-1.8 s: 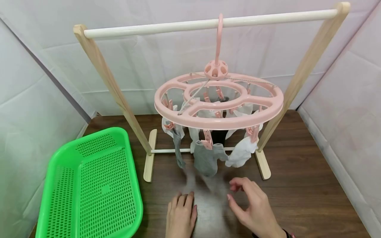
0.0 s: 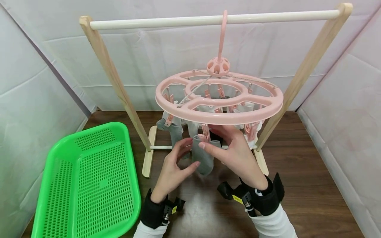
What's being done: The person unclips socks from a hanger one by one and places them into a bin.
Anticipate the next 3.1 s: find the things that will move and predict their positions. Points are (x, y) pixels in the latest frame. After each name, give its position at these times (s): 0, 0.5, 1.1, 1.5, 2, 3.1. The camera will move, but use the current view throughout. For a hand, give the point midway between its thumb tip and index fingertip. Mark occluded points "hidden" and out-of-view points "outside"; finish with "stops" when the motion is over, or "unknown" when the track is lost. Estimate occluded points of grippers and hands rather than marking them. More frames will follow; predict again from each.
gray sock: (203, 157) (204, 159) (198, 161) (196, 162) (192, 164) (180, 174)
left hand: (196, 150) (201, 143) (199, 144) (194, 147) (189, 153) (174, 165)
right hand: (204, 131) (199, 132) (202, 130) (206, 129) (215, 128) (207, 150)

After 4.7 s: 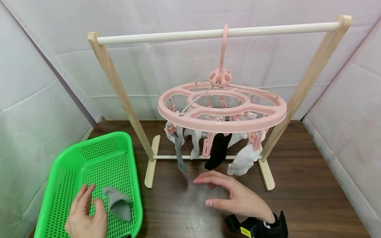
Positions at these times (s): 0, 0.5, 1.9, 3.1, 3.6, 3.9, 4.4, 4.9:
left hand: (98, 188) (102, 188) (153, 195) (160, 200) (157, 204) (163, 204) (177, 206) (197, 203)
right hand: (202, 189) (208, 185) (276, 154) (261, 136) (260, 132) (262, 131) (261, 139) (257, 146)

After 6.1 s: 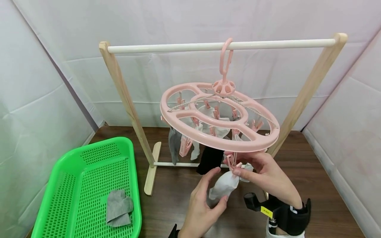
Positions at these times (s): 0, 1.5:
white sock: (224, 186) (213, 198)
left hand: (224, 179) (212, 190)

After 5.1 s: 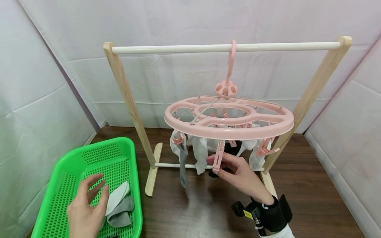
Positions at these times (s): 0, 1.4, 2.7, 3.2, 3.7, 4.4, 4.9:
gray sock: (183, 163) (183, 163) (198, 182) (200, 185) (192, 187) (162, 186) (127, 182)
left hand: (110, 178) (167, 190) (185, 170) (190, 176) (185, 178) (151, 172) (112, 174)
right hand: (212, 162) (183, 142) (194, 155) (200, 158) (203, 155) (206, 153) (209, 151)

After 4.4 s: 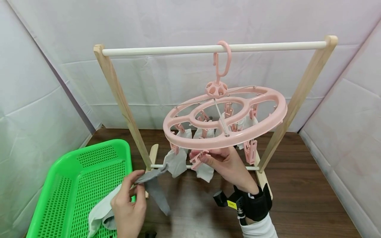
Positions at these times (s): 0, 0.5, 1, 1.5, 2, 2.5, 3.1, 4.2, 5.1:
pink round clip hanger: (224, 115) (224, 115) (224, 115) (223, 115) (223, 115) (223, 115) (223, 115) (218, 118) (213, 120)
gray sock: (154, 186) (119, 183) (94, 191) (113, 189) stops
left hand: (145, 173) (106, 175) (83, 180) (90, 181) (98, 181) (103, 185) (103, 190) (120, 187) (176, 172)
right hand: (199, 153) (203, 150) (200, 156) (210, 161) (241, 143) (240, 132) (236, 130) (214, 142) (200, 143)

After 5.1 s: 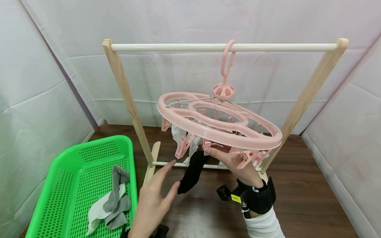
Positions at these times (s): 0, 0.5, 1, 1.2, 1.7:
black sock: (193, 171) (198, 167) (199, 180) (195, 183) (174, 185)
left hand: (180, 170) (196, 162) (195, 168) (190, 171) (169, 172)
right hand: (205, 142) (205, 141) (211, 137) (226, 133) (215, 139)

